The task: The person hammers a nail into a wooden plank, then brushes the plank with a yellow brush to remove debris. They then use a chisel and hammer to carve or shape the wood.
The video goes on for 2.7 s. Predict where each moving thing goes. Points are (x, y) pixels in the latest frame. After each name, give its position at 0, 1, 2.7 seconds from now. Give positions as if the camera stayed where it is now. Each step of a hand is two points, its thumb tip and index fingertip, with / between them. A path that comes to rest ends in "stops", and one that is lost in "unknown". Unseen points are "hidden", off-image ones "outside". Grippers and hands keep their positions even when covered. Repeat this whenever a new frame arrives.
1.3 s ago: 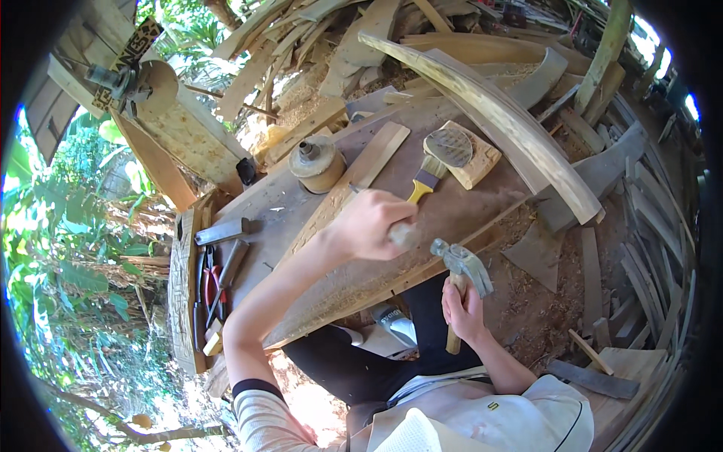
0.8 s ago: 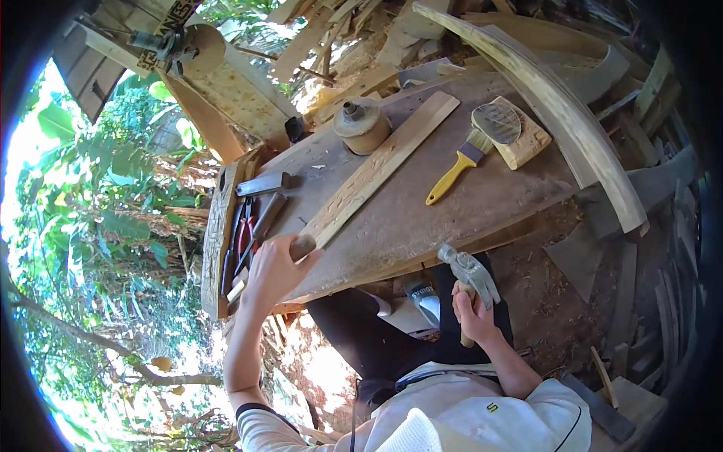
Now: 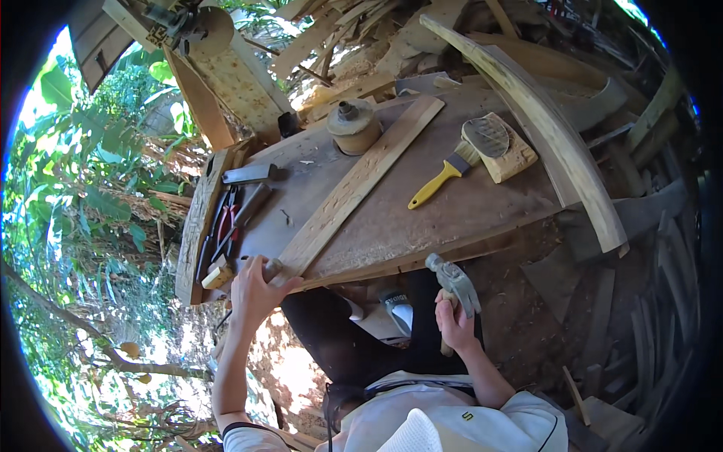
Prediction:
chisel with wooden handle: (269, 269) (400, 206) (423, 209)
left hand: (297, 281)/(267, 267) (439, 221)/(414, 215) (451, 232)/(436, 222)
right hand: (439, 301)/(437, 304) (452, 307)/(448, 305) (453, 306)/(449, 304)

